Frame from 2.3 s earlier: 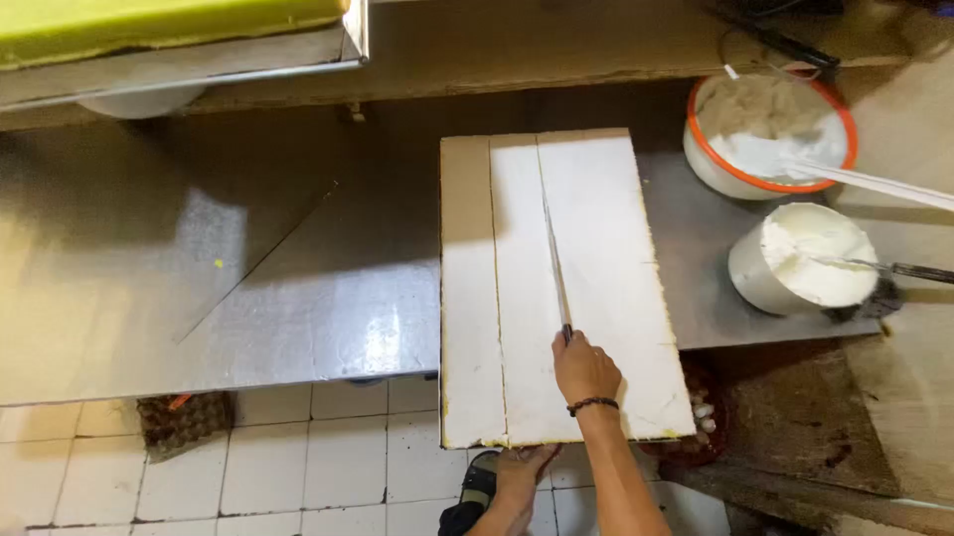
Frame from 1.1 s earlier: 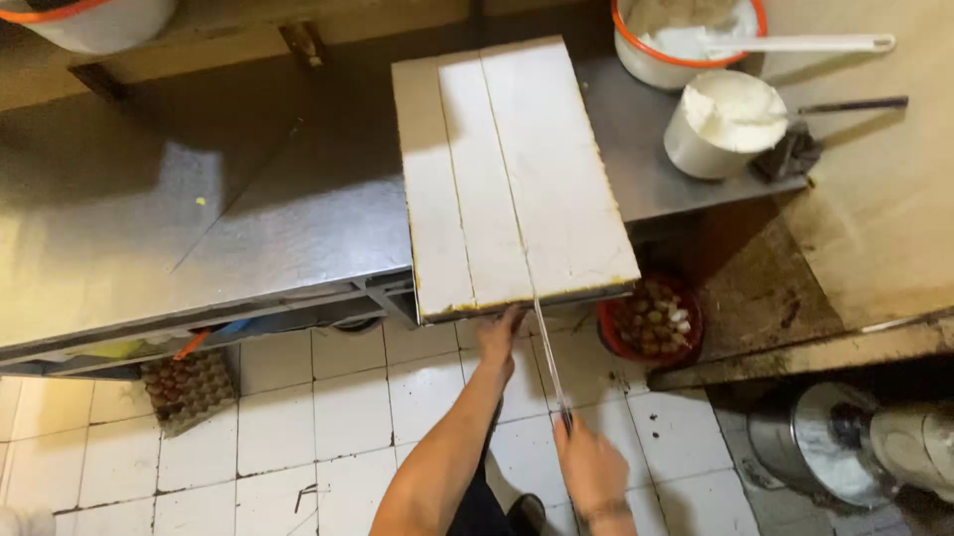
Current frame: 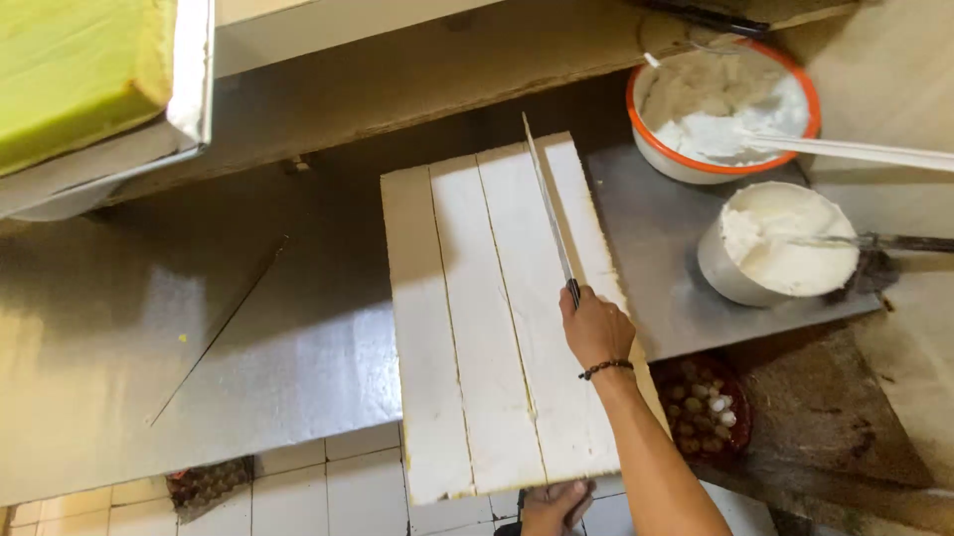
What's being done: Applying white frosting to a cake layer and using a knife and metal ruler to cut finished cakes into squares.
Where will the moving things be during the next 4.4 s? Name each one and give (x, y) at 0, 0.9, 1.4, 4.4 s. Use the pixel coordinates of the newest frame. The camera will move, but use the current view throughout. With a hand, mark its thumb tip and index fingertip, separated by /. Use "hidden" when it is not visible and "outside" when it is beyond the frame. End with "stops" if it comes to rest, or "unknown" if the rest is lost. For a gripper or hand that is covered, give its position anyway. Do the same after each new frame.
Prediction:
long knife with dark handle: (555, 223) (557, 288) (567, 342) hidden
left hand: (578, 482)/(563, 463) (581, 499)/(574, 481) (561, 463)/(560, 448) (446, 488)/(429, 455)
right hand: (565, 293)/(579, 309) (562, 336)/(576, 345) (578, 414)/(596, 430) unknown

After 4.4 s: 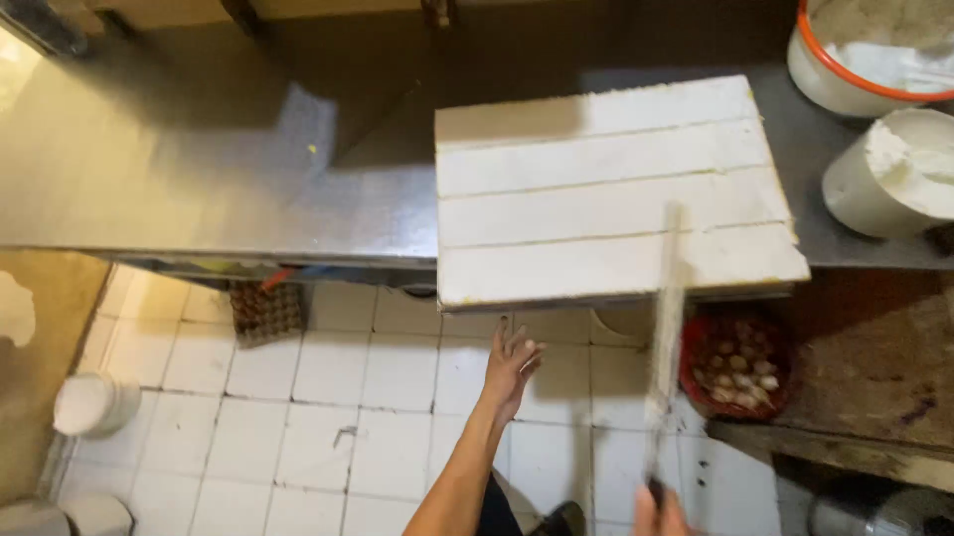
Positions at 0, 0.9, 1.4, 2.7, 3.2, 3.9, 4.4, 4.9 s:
white frosted sheet cake on tray: (611, 194) (605, 197) (606, 204) (600, 198) (597, 207) (590, 194) (595, 190) (587, 195)
long knife with dark handle: hidden (524, 194) (520, 210) hidden (601, 186) (595, 214) (618, 349) (696, 406)
left hand: (534, 343)/(516, 321) (520, 319)/(514, 315) (519, 322)/(520, 322) (549, 329)/(528, 315) (578, 318)/(570, 311) (575, 306)/(572, 304) (575, 296)/(561, 304) (607, 323)/(582, 306)

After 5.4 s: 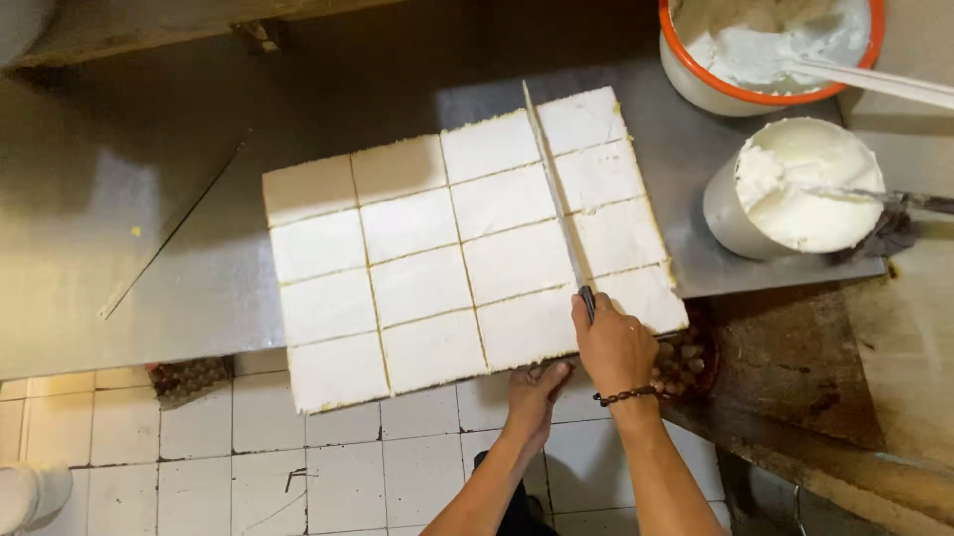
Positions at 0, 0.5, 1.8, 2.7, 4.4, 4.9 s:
white frosted sheet cake on tray: (465, 246) (460, 243) (483, 210) (480, 235) (454, 209) (462, 237)
long knife with dark handle: (559, 208) (560, 230) hidden (313, 250) hidden (405, 228)
left hand: (562, 367)/(559, 353) (557, 355)/(556, 346) (408, 405)/(382, 384) (340, 398)/(299, 348) (350, 374)/(323, 355) (430, 381)/(424, 362)

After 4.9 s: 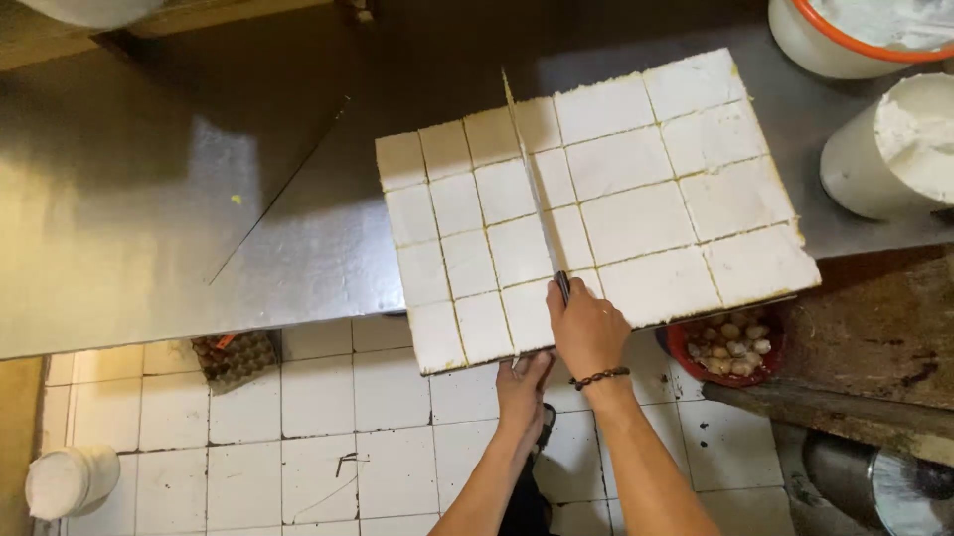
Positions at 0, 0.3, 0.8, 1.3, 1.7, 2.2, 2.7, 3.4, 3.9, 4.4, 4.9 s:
white frosted sheet cake on tray: (584, 205) (578, 207) (569, 203) (575, 189) (568, 188) (575, 207) (571, 203) (557, 190) (548, 192) (545, 208) (549, 213)
long knife with dark handle: (537, 194) (527, 193) (530, 240) (557, 359) (599, 457) (645, 212) (608, 177) (626, 252) (674, 436) (760, 262) (693, 155)
left hand: (546, 357)/(529, 340) (540, 354)/(536, 347) (535, 345)/(528, 342) (527, 318)/(522, 324) (529, 315)/(519, 306) (608, 338)/(596, 328) (614, 332)/(611, 326) (603, 310)/(589, 310) (595, 299)/(565, 288) (686, 326)/(646, 308) (690, 322)/(685, 313)
right hand: (553, 285)/(568, 299) (542, 278)/(557, 296) (541, 316)/(557, 331) (573, 449)/(588, 464) outside (664, 322)/(676, 334) (627, 264)/(638, 279) (647, 340)/(659, 355) outside (788, 382)/(796, 398) (720, 242)/(727, 254)

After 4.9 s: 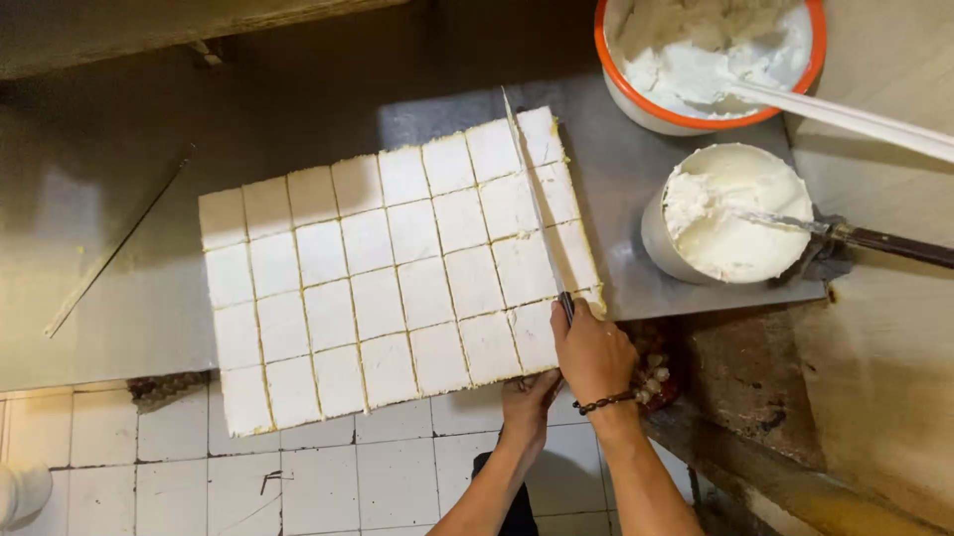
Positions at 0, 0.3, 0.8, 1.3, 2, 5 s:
white frosted sheet cake on tray: (398, 268) (399, 272) (393, 266) (370, 236) (380, 275) outside
long knife with dark handle: (538, 213) (544, 246) (561, 319) (596, 486) (630, 343) hidden
left hand: (553, 374)/(552, 363) (552, 369)/(551, 358) (550, 354)/(546, 344) (528, 321)/(522, 319) (473, 475)/(474, 458) outside
right hand: (557, 307)/(575, 313) (558, 329)/(577, 339) (577, 400)/(596, 410) outside (643, 410)/(668, 405) (98, 372)/(130, 357)

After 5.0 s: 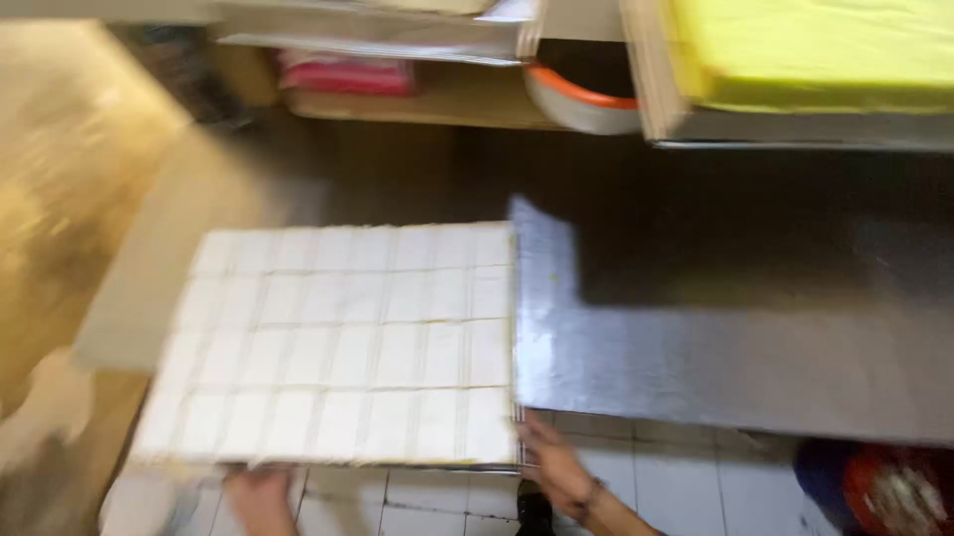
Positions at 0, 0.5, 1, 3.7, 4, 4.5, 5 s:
white frosted sheet cake on tray: (340, 342) (327, 311) (327, 311) (327, 311) hidden hidden hidden
green cake layer on tray: (812, 57) (812, 57) outside outside (914, 368) stops
right hand: (523, 428)/(518, 415) (576, 351)/(573, 311) (909, 191)/(930, 141) unknown

